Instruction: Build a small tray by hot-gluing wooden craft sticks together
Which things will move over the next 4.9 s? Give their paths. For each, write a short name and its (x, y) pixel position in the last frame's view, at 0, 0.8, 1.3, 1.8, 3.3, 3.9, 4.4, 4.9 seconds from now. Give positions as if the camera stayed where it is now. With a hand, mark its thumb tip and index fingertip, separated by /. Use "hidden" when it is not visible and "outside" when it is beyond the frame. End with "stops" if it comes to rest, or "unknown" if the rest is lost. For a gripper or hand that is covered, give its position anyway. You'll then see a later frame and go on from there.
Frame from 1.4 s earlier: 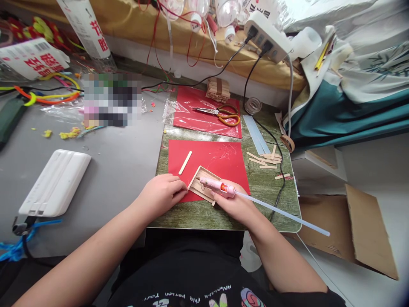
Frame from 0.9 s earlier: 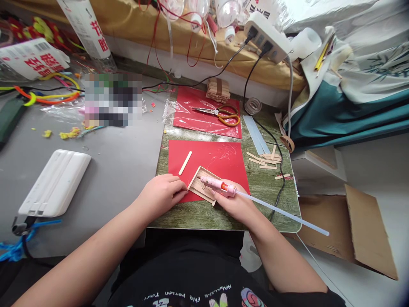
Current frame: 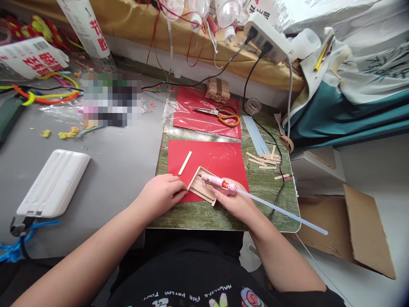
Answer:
pink hot glue gun: (220, 184) (222, 180) (223, 180) (222, 180) (224, 177) (224, 179) (237, 177) (239, 167)
left hand: (185, 190)/(182, 194) (186, 190)/(182, 193) (186, 190)/(182, 193) (185, 190)/(182, 193) (186, 190)/(182, 193) (185, 190)/(181, 193) (177, 184)/(178, 181) (185, 165)/(179, 168)
right hand: (213, 190)/(209, 188) (213, 186)/(210, 179) (213, 185)/(210, 178) (212, 186)/(211, 180) (213, 182)/(211, 175) (215, 186)/(219, 187) (231, 183)/(228, 182) (242, 175)/(239, 173)

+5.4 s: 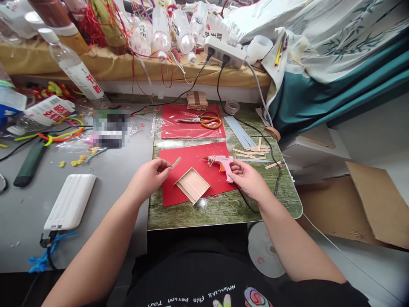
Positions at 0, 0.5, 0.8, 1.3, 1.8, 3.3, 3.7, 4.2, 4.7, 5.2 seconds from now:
wooden craft stick: (174, 165) (186, 170) (186, 171) (184, 182) (183, 175) stops
left hand: (171, 170)/(170, 171) (180, 174)/(181, 174) (176, 177)/(176, 179) (168, 187)/(170, 188) (167, 180)/(169, 181) stops
right hand: (227, 174)/(228, 164) (197, 163)/(192, 163) (199, 165)/(195, 165) (197, 179)/(195, 180) (196, 173)/(194, 172) (197, 172)/(196, 172) (199, 174)/(195, 173) (199, 174)/(194, 175) (196, 172)/(195, 173) (196, 172)/(195, 175)

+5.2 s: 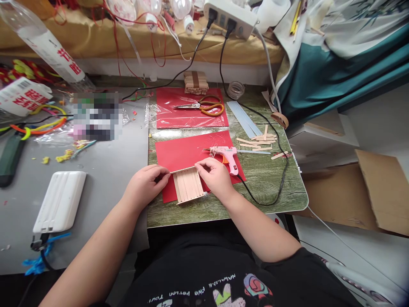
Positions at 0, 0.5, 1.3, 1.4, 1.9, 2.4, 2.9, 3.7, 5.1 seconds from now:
left hand: (167, 176)/(167, 178) (167, 175)/(167, 178) (167, 175)/(168, 178) (167, 175)/(168, 177) (167, 175)/(168, 177) (167, 175)/(168, 177) (166, 175)/(167, 177) (164, 177)/(164, 179) (185, 198)/(190, 194)
right hand: (197, 166)/(195, 169) (198, 167)/(197, 166) (197, 167)/(195, 167) (197, 167)/(195, 166) (198, 168)/(195, 167) (199, 168)/(195, 168) (199, 168)/(196, 168) (201, 166)/(201, 166) (232, 167)/(239, 164)

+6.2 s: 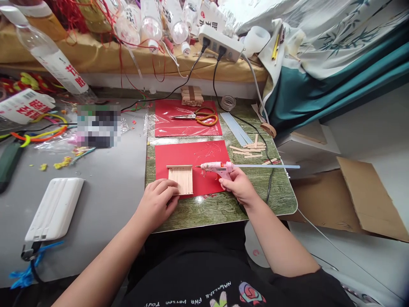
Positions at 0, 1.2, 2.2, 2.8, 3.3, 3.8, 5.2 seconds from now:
right hand: (219, 179)/(220, 172) (207, 176)/(208, 174) (206, 176)/(205, 171) (206, 177)/(204, 170) (206, 177)/(202, 170) (207, 176)/(203, 169) (208, 178)/(206, 174)

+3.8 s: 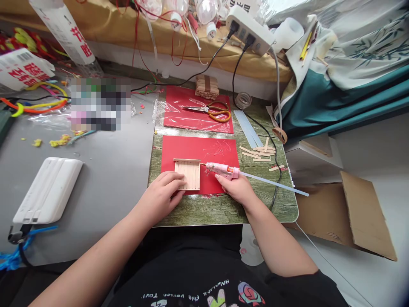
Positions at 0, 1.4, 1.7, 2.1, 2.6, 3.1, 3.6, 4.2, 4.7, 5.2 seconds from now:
right hand: (216, 175)/(211, 167) (216, 176)/(213, 173) (216, 175)/(213, 173) (216, 176)/(214, 175) (216, 176)/(213, 176) (216, 179)/(214, 176) (217, 179)/(213, 177) (218, 181)/(214, 177) stops

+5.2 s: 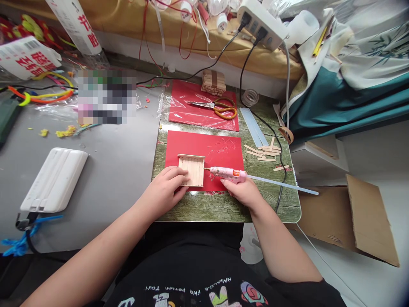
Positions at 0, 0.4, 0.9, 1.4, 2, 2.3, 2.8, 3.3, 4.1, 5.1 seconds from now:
pink hot glue gun: (229, 173) (230, 174) (230, 176) (230, 178) (230, 179) (230, 178) (231, 181) (230, 180) (231, 182) (231, 184)
right hand: (223, 180)/(216, 176) (223, 182)/(218, 181) (224, 183)/(221, 186) (224, 186)/(221, 185) (226, 187)/(218, 182) (223, 185)/(221, 184) (222, 187)/(216, 178) (222, 188)/(218, 180) (223, 190)/(213, 180) (224, 192)/(213, 183)

